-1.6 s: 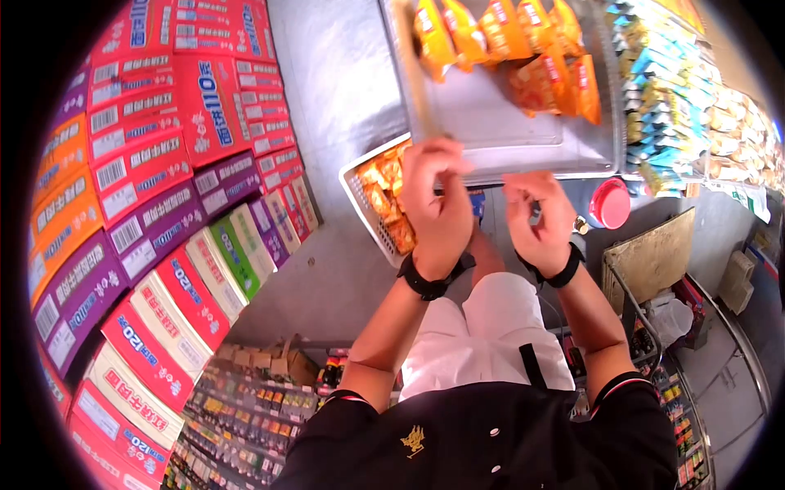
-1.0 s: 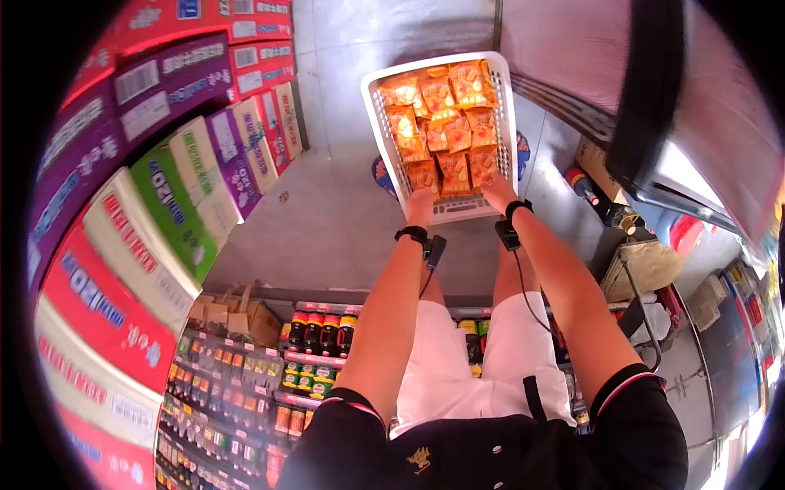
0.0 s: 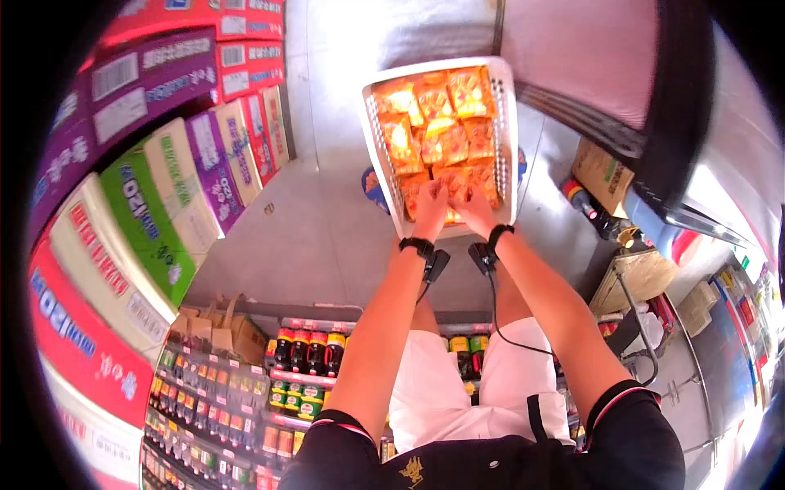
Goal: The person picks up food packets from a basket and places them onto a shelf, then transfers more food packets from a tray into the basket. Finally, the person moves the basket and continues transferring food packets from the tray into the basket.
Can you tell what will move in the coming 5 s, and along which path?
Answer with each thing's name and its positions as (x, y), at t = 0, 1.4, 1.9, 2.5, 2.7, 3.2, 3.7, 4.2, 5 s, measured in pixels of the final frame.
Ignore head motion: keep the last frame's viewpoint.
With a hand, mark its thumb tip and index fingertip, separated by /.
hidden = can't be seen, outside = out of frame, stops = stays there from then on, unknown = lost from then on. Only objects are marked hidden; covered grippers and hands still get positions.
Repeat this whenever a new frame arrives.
orange snack packet: (413, 192) (413, 192) (413, 192) (413, 192) (413, 192) (416, 190) (421, 199) (631, 316) hidden

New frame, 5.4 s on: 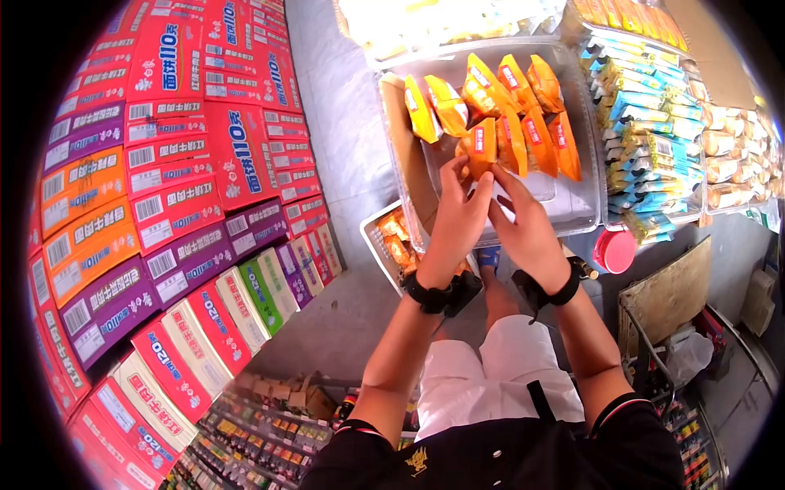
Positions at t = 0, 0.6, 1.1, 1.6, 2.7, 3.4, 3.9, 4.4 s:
orange snack packet: (451, 263) (451, 263) (451, 263) (453, 262) (384, 246) (438, 167) (445, 165) (444, 171)
left hand: (488, 176)/(469, 160) (379, 270)/(380, 273) (418, 281)/(420, 277) (456, 278)/(449, 266) (406, 313)/(349, 274) (463, 205)/(429, 169) (465, 194)/(440, 167) (360, 260)/(363, 258)
right hand: (490, 202)/(497, 168) (438, 274)/(429, 268) (451, 280)/(455, 276) (457, 274)/(462, 271) (379, 306)/(380, 269) (455, 195)/(459, 170) (492, 224)/(484, 212) (425, 274)/(423, 273)

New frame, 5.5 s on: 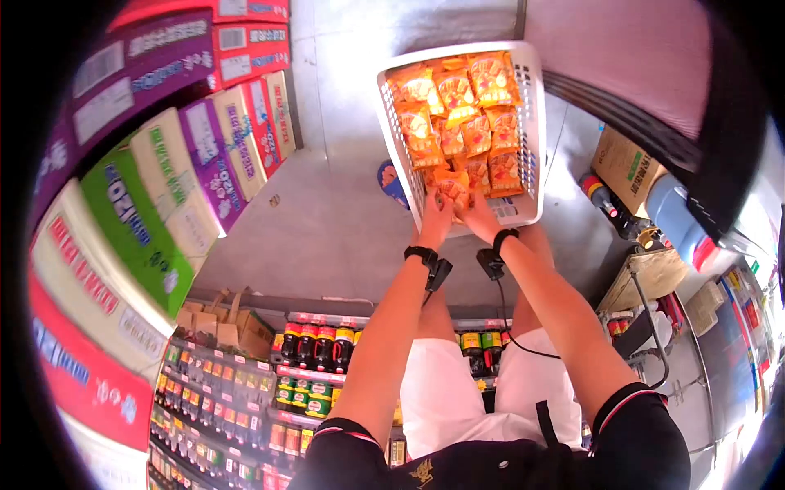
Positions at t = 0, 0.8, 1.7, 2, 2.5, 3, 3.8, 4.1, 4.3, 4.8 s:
orange snack packet: (418, 135) (418, 135) (418, 135) (418, 135) (418, 135) (418, 135) (418, 135) (418, 135) (417, 128) (437, 149)

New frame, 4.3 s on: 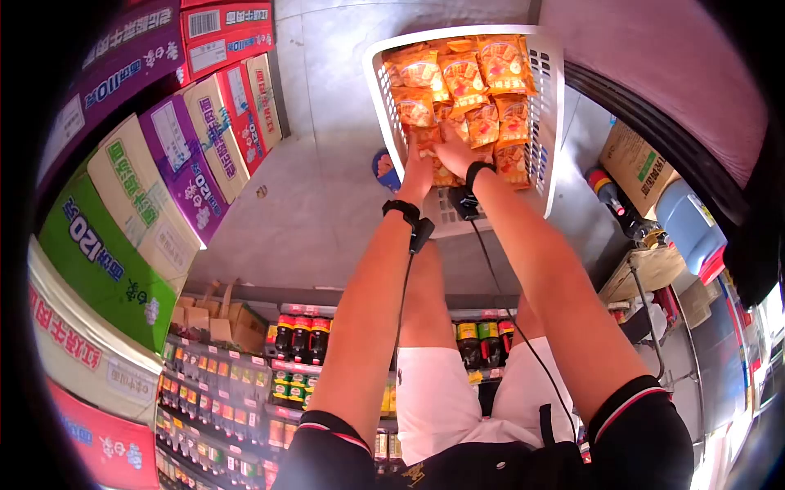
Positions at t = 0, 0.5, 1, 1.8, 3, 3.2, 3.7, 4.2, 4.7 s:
orange snack packet: (417, 116) (445, 150) hidden hidden hidden hidden hidden hidden hidden
left hand: (426, 158)/(411, 133) (450, 172)/(433, 140) unknown
right hand: (427, 144)/(438, 125) (479, 185)/(481, 180) unknown

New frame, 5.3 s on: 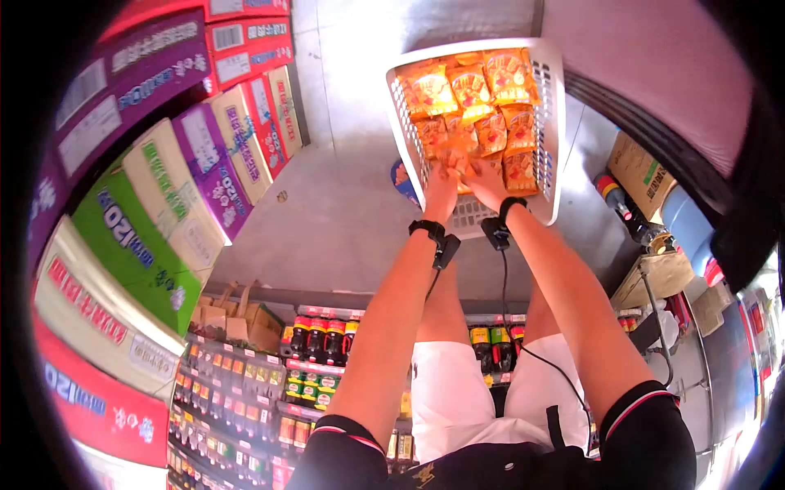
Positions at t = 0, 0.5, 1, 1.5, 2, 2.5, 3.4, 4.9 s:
orange snack packet: (456, 152) (554, 235) hidden hidden hidden hidden hidden hidden
left hand: (452, 173)/(447, 162) (539, 269)/(527, 222) unknown
right hand: (461, 173)/(463, 170) (583, 336)/(619, 247) unknown

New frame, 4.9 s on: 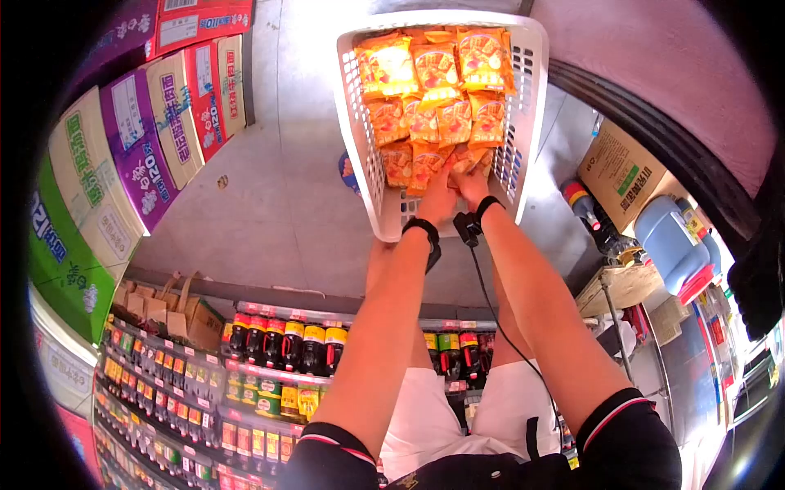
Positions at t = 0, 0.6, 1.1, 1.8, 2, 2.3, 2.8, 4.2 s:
orange snack packet: (470, 159) (619, 353) hidden hidden hidden hidden hidden hidden
left hand: (454, 185)/(451, 166) (557, 385)/(585, 351) unknown
right hand: (450, 166)/(454, 160) (576, 400)/(609, 310) unknown

